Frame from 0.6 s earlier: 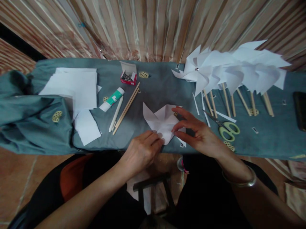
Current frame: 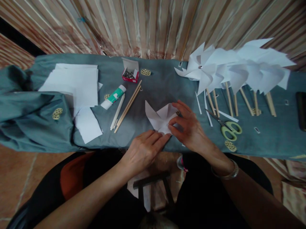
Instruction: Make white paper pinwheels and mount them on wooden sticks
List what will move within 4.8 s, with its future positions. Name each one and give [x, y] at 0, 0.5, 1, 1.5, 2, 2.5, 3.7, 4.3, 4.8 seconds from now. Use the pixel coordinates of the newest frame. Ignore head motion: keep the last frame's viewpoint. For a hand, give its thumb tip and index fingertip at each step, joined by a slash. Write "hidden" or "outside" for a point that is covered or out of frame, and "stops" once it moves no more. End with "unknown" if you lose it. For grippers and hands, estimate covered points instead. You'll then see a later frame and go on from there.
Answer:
right hand: [171, 125]/[167, 127] [171, 126]/[162, 120] [171, 126]/[166, 127] [170, 126]/[161, 123] [171, 129]/[160, 128] [173, 128]/[161, 124] [174, 129]/[162, 124] [179, 127]/[165, 120] [171, 129]/[157, 123]

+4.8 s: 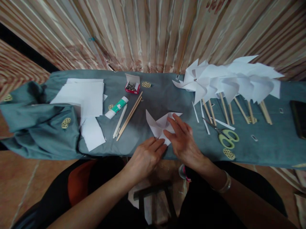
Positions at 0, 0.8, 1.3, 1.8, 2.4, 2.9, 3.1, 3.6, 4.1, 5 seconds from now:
white paper pinwheel without a stick: [163, 129] [163, 129] [164, 129] [164, 130] [166, 129] [168, 131] [167, 132] [166, 131] [163, 131] [71, 93]
left hand: [163, 152]/[167, 149] [163, 152]/[166, 149] [163, 152]/[167, 148] [162, 152]/[168, 144] [162, 139]/[161, 130] [167, 152]/[167, 143] [167, 145]/[165, 138] [165, 139]/[165, 133] [165, 137]/[164, 132] [77, 93]/[65, 86]
right hand: [170, 137]/[157, 132] [172, 137]/[161, 130] [176, 129]/[177, 114] [169, 133]/[177, 113] [173, 135]/[184, 108] [178, 138]/[193, 105] [175, 140]/[190, 106] [174, 139]/[189, 106] [172, 141]/[186, 108] [171, 127]/[168, 119]

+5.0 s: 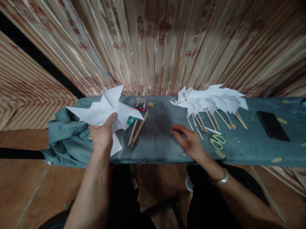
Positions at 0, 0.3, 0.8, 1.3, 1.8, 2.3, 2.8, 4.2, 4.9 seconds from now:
white paper pinwheel without a stick: [112, 112] [100, 111] [99, 111] [100, 111] [117, 114] [147, 117] [153, 116] [153, 118] [168, 127]
small metal thumbtack: hidden hidden hidden hidden hidden [168, 136] hidden hidden [172, 130]
left hand: [117, 112]/[108, 108] [105, 113]/[96, 107] [104, 113]/[97, 108] [104, 114]/[97, 108] [121, 115]/[116, 112] [150, 119]/[144, 116] [155, 117]/[151, 116] [154, 118]/[151, 118] [171, 128]/[168, 126]
right hand: [174, 132]/[171, 127] [152, 121]/[148, 121] [141, 106]/[141, 106] [139, 106]/[139, 107] [158, 124]/[157, 125] [170, 138]/[167, 137] [169, 138]/[166, 139] [170, 141]/[167, 143] [174, 132]/[172, 132]

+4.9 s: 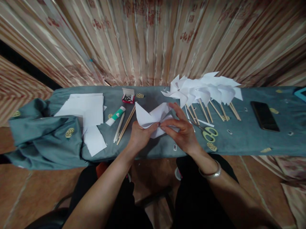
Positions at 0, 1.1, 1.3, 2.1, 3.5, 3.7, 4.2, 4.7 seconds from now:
white paper pinwheel without a stick: [156, 122] [156, 124] [156, 125] [155, 126] [159, 129] [159, 129] [158, 129] [158, 127]
small metal thumbtack: [160, 125] [159, 127] [159, 126] [159, 128] [161, 131] [161, 132] [160, 131] [159, 130]
left hand: [159, 123]/[156, 120] [159, 127]/[156, 123] [158, 126]/[155, 124] [159, 129]/[155, 123] [162, 132]/[158, 125] [162, 133]/[157, 125] [160, 132]/[157, 126] [159, 130]/[155, 125]
right hand: [163, 127]/[160, 127] [162, 128]/[161, 127] [161, 128]/[161, 128] [161, 129]/[160, 128] [163, 132]/[161, 129] [163, 133]/[163, 130] [161, 132]/[161, 129] [160, 131]/[160, 127]

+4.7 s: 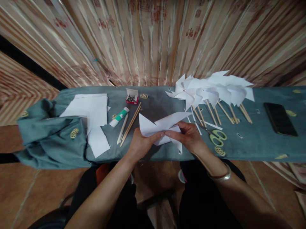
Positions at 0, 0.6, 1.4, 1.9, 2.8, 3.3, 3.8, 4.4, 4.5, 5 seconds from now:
right hand: [166, 134]/[165, 130] [165, 132]/[167, 128] [170, 132]/[166, 131] [168, 132]/[165, 134] [166, 133]/[166, 133] [166, 133]/[165, 133] [166, 133]/[166, 133] [166, 132]/[166, 132] [165, 132]/[165, 132] [165, 131]/[173, 113]

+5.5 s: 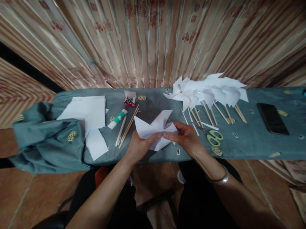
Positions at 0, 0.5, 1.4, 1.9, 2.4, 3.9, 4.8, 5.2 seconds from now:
right hand: [163, 136]/[164, 130] [162, 139]/[163, 136] [168, 133]/[169, 121] [164, 135]/[162, 138] [165, 136]/[164, 137] [166, 138]/[165, 141] stops

